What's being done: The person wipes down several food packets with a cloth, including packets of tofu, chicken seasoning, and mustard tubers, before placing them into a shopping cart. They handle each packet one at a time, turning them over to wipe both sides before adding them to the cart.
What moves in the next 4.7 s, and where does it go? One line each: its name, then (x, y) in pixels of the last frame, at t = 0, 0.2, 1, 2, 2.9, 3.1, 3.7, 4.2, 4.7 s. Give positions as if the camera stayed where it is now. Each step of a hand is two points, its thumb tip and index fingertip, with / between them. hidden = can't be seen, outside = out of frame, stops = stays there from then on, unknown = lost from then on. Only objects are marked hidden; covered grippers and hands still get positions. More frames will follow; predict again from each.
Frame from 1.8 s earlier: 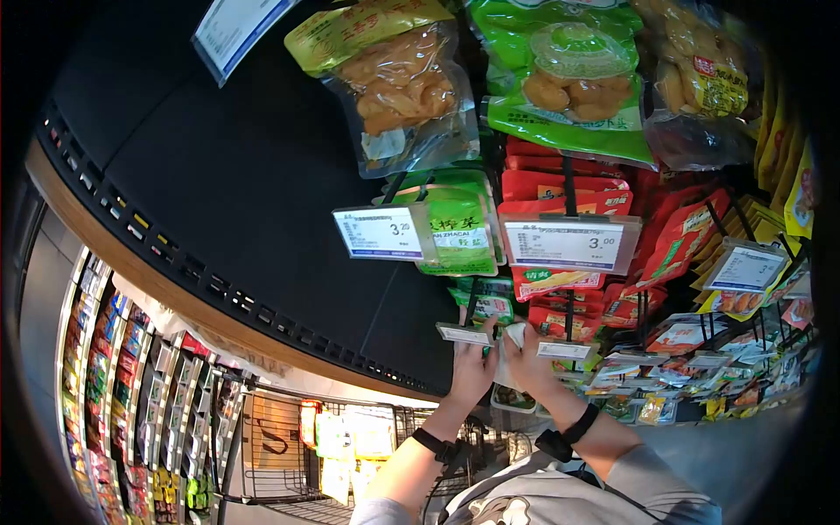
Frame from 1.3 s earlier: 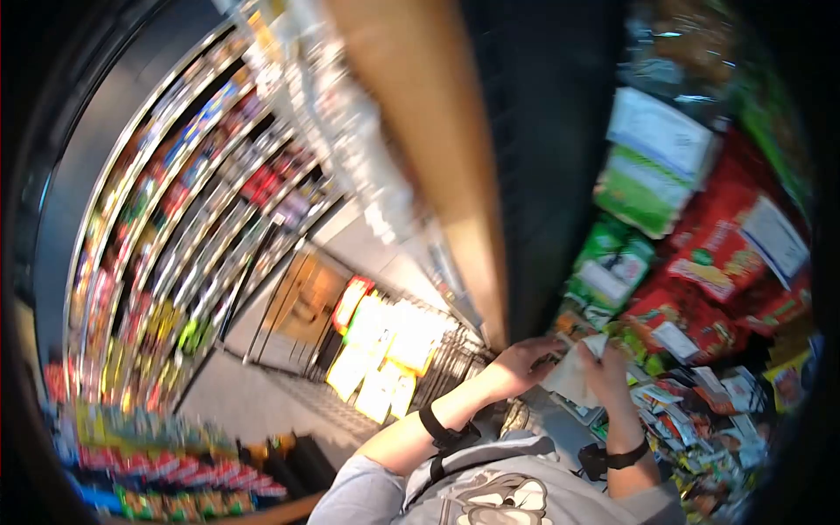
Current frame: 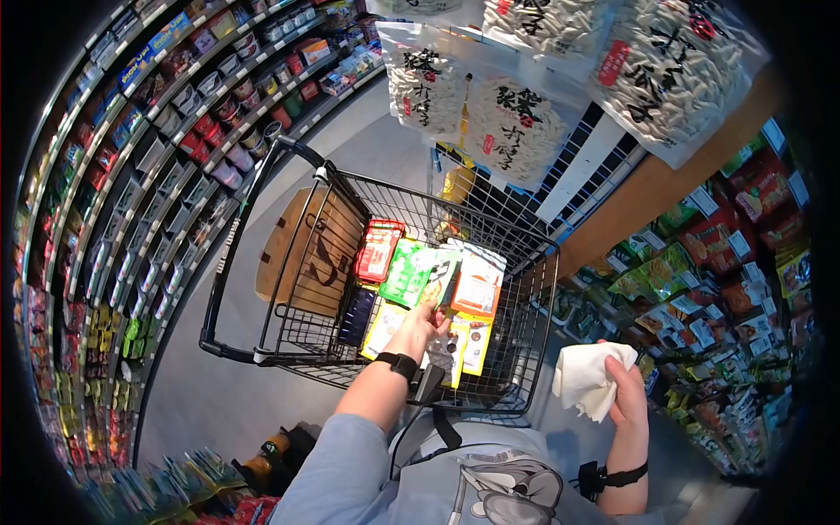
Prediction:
white cloth: (589, 377) (581, 367) (536, 313) (573, 338) (583, 308) (605, 331) (623, 406) (689, 437) (706, 465)
green mapo tofu seasoning packet: (437, 282) (443, 283) (489, 337) (524, 313) (534, 328) (543, 325) (590, 367) (669, 393) (709, 439)
left hand: (433, 302)/(435, 306) (444, 303)/(448, 306) (485, 397)/(499, 323) (501, 360)/(516, 291) (476, 318)/(531, 297) (484, 316)/(542, 299) (566, 359)/(570, 333) (659, 392)/(668, 382) (702, 451)/(695, 444)
right hand: (611, 358)/(603, 346) (605, 351)/(595, 337) (511, 381)/(522, 328) (557, 401)/(546, 337) (562, 361)/(584, 311) (591, 377)/(621, 324) (610, 399)/(610, 373) (702, 446)/(695, 425) (672, 498)/(702, 476)

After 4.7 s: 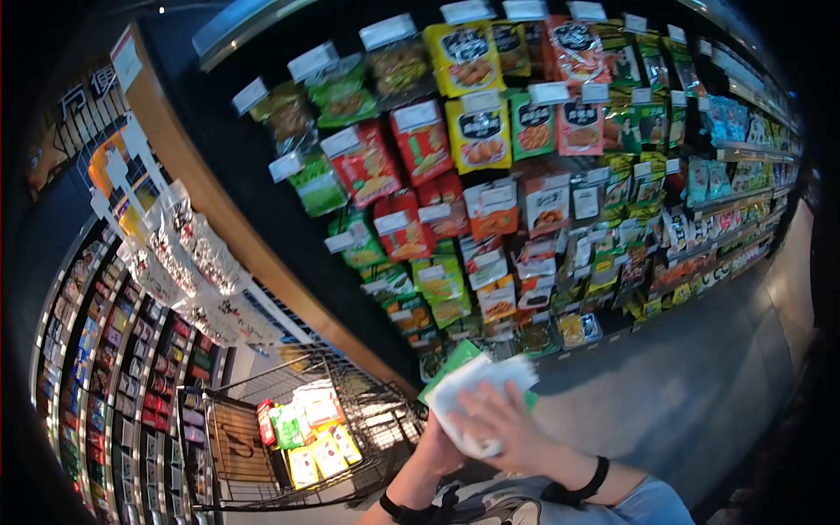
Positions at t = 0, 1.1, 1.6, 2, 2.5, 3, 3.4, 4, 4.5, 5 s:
white cloth: (475, 398) (621, 331) (586, 210) (584, 170) (583, 165) (581, 161) (580, 160) (582, 161) (596, 168) (556, 223)
green mapo tofu seasoning packet: (466, 374) (581, 285) (554, 173) (552, 147) (551, 142) (547, 142) (547, 141) (543, 140) (531, 119) (531, 119)
left hand: (429, 397)/(474, 387) (572, 259)/(579, 259) (545, 141)/(527, 122) (542, 119)/(530, 106) (546, 107)/(545, 98) (541, 105)/(538, 97) (545, 105)/(537, 92) (537, 102)/(536, 91) (538, 107)/(533, 91) (533, 221)/(519, 220)
right hand: (478, 452)/(456, 415) (622, 303)/(616, 297) (584, 186)/(582, 187) (578, 156)/(577, 155) (579, 150)/(576, 149) (574, 146)/(571, 147) (573, 145)/(572, 149) (574, 145)/(570, 147) (595, 155)/(589, 155) (551, 205)/(542, 212)

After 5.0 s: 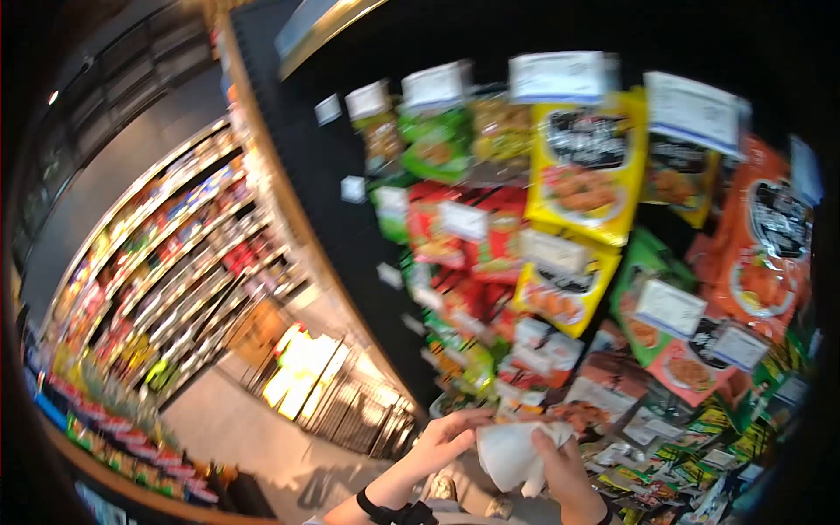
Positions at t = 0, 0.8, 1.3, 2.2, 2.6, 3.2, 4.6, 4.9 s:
white cloth: (516, 453) (230, 443) (223, 398) (304, 368) (300, 385) (239, 335) (261, 325) (230, 329)
orange and white marinade packet: hidden (324, 360) (324, 360) (324, 360) (323, 357) (263, 322) (251, 308) (248, 312)
left hand: (479, 434)/(489, 413) (227, 445)/(222, 442) (219, 406)/(217, 400) (301, 357)/(301, 356) (317, 356)/(314, 359) (235, 318)/(257, 317) (236, 318)/(240, 300) (223, 310)/(250, 306)
right hand: (535, 433)/(526, 427) (225, 436)/(226, 430) (220, 402)/(221, 391) (305, 365)/(317, 360) (298, 382)/(316, 379) (236, 360)/(224, 336) (253, 321)/(259, 314) (231, 349)/(219, 329)

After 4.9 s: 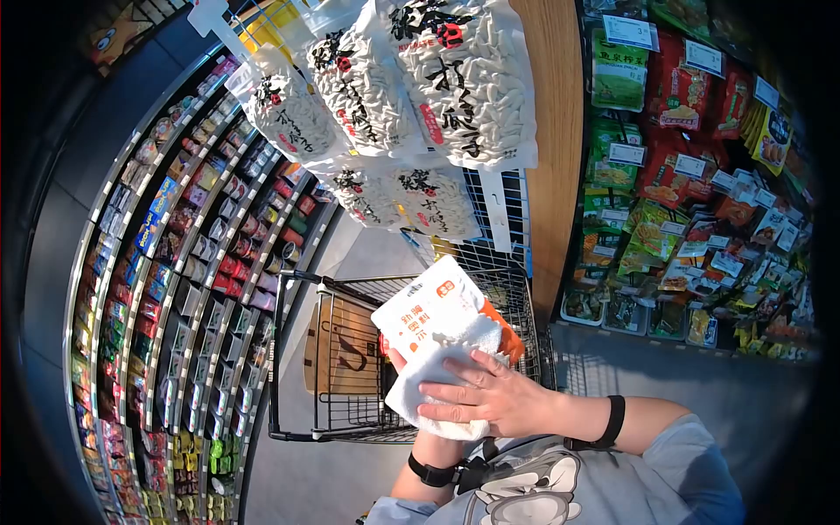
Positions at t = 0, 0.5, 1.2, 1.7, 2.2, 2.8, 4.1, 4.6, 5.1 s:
white cloth: (440, 387) (495, 286) (515, 303) (435, 359) (390, 366) (539, 363) (741, 496) (757, 402) (761, 294)
orange and white marinade packet: (444, 328) (462, 358) (470, 364) (417, 353) (412, 352) (459, 372) (757, 452) (759, 357) (749, 252)
left hand: (387, 365)/(436, 315) (400, 383)/(449, 330) (424, 377)/(461, 346) (395, 400)/(411, 340) (345, 387)/(394, 339) (406, 391)/(446, 360) (747, 465)/(762, 415) (766, 329)/(764, 327) (748, 225)/(746, 226)
right hand: (469, 419)/(425, 408) (503, 333)/(490, 290) (513, 326)/(499, 307) (437, 397)/(426, 352) (410, 406)/(378, 381) (526, 393)/(540, 359) (749, 485)/(760, 460) (761, 388)/(766, 372) (759, 280)/(760, 270)

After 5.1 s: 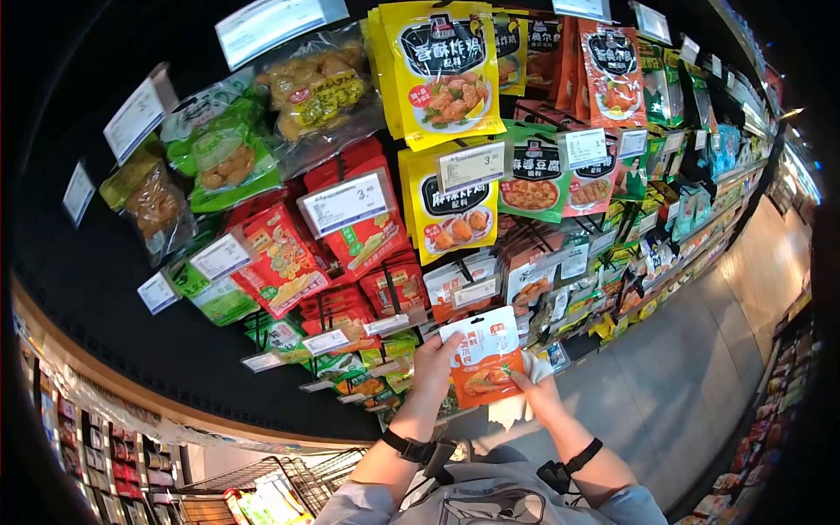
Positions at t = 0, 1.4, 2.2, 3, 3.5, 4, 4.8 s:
white cloth: (525, 387) (521, 348) (410, 502) outside (280, 504) (285, 510) outside
orange and white marinade packet: (483, 356) (461, 294) (461, 294) hidden hidden hidden hidden
orange and white marinade packet: hidden hidden (281, 497) (281, 497) (281, 497) (287, 503) outside
left hand: (460, 336)/(464, 333) (433, 297)/(429, 294) outside outside outside (272, 521)/(281, 520) outside
right hand: (513, 376)/(516, 357) (520, 342)/(514, 336) (408, 500)/(401, 497) outside (281, 508)/(287, 505) (281, 506)/(283, 499) outside

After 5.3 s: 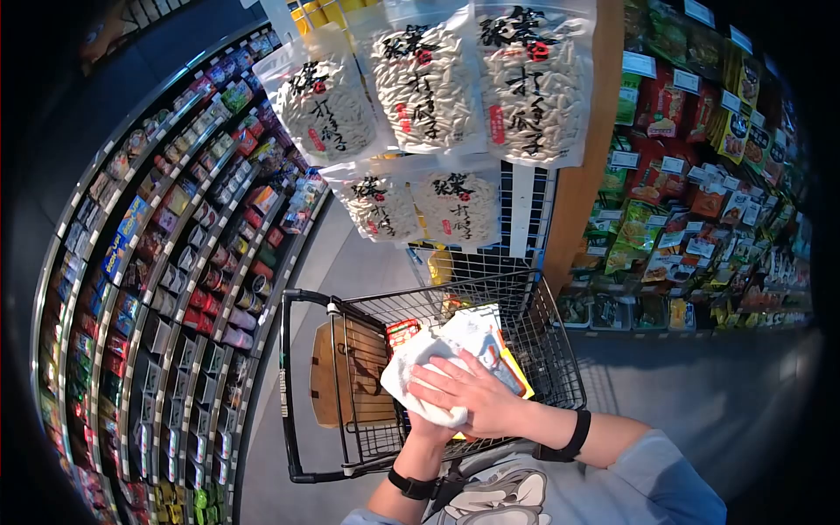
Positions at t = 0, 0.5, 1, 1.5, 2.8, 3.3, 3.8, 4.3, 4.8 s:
white cloth: (423, 377) (498, 326) (447, 394) (514, 362) (419, 384) (499, 325) (474, 369) (591, 438) (709, 481)
orange and white marinade packet: (453, 352) (461, 376) (437, 353) (431, 366) (444, 362) (431, 378) (449, 377) (534, 394) (690, 430)
left hand: (408, 370)/(442, 344) (423, 372)/(459, 352) (395, 366)/(433, 342) (368, 372)/(404, 343) (395, 415)/(431, 362) (393, 424)/(417, 374) (389, 399)/(430, 371) (523, 425)/(531, 397) (699, 443)/(700, 430)
right hand: (447, 420)/(414, 388) (504, 346)/(500, 311) (474, 433)/(435, 423) (518, 353)/(496, 353) (438, 412)/(404, 381) (505, 332)/(495, 307) (476, 405)/(464, 377) (570, 448)/(567, 430) (701, 475)/(703, 468)

